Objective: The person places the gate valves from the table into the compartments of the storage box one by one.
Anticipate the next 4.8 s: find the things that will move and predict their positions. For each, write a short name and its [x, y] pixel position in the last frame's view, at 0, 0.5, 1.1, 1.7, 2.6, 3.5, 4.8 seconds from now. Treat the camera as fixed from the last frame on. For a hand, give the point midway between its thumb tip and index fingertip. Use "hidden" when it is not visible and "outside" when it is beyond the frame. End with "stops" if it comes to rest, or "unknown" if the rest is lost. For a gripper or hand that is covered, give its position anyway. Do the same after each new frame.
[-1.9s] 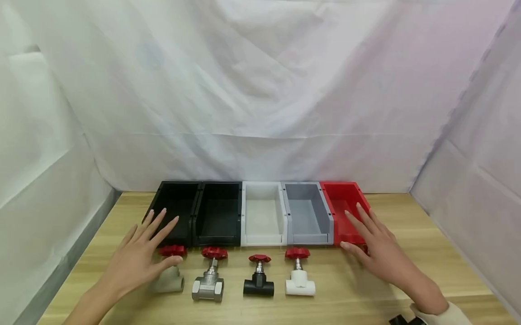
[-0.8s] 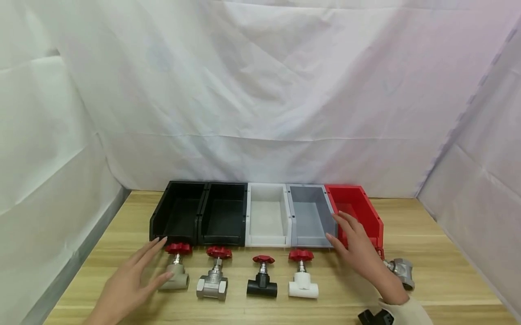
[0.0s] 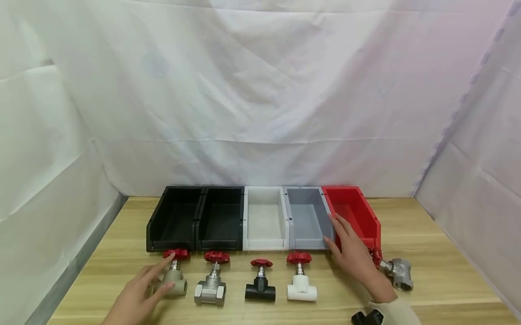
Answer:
beige gate valve with red handwheel: [174, 275] [174, 275] [174, 275] [174, 275] [173, 275] [171, 272] [170, 240]
left hand: [173, 270] [181, 278] [185, 288] [185, 290] [184, 291] [181, 288] [179, 254]

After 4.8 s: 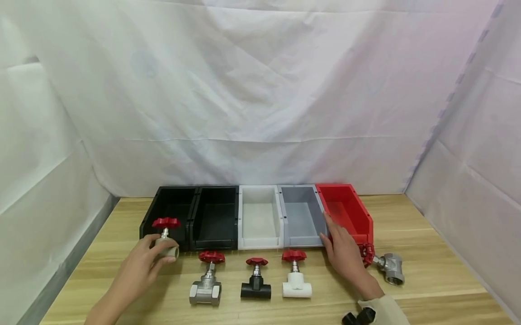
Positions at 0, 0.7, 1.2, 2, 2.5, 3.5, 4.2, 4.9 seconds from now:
beige gate valve with red handwheel: [164, 241] [170, 223] [173, 219] stops
left hand: [174, 255] [178, 235] [181, 228] stops

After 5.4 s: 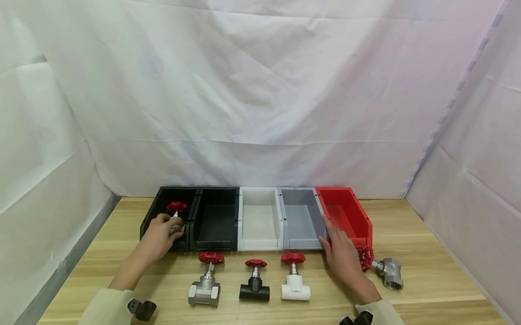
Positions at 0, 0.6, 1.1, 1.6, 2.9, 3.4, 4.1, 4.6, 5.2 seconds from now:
left hand: [179, 231] [179, 237] [193, 256] [201, 265] [217, 286] [218, 292] [218, 298] stops

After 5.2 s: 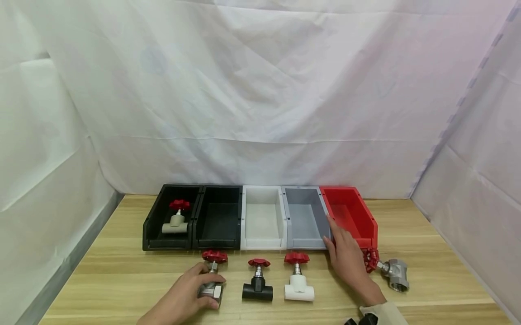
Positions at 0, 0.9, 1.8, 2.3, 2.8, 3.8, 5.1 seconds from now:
steel hex-ended gate valve with red handwheel: [212, 279] [213, 279] [213, 278] [213, 274] [213, 260] [220, 222] [221, 217]
left hand: [222, 297] [223, 298] [223, 297] [223, 292] [223, 275] [229, 235] [232, 227]

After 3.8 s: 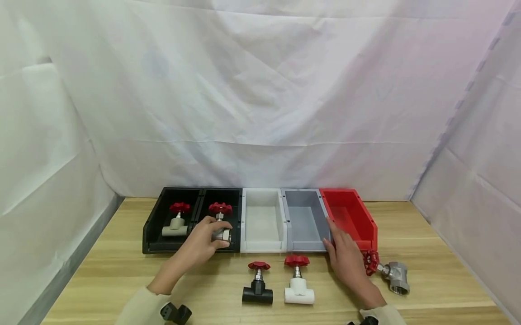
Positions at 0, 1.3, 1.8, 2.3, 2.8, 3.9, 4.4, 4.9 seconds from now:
left hand: [229, 237] [232, 229] [233, 231] [233, 230] [233, 230] [229, 232] [233, 244] [252, 264]

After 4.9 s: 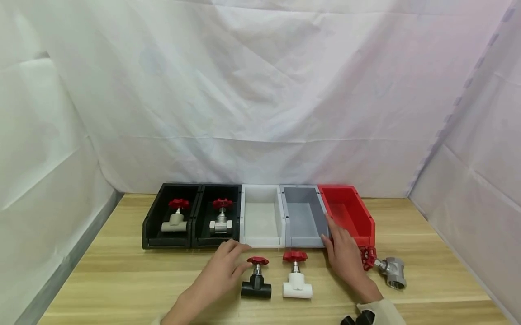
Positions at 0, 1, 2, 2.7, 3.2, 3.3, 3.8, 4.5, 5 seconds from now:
black gate valve with red handwheel: [256, 279] [256, 279] [257, 280] [258, 279] [258, 279] [258, 279] [258, 279] [259, 276] [259, 260]
left hand: [251, 259] [266, 286] [269, 296] [271, 295] [271, 295] [271, 295] [271, 295] [273, 293] [272, 274]

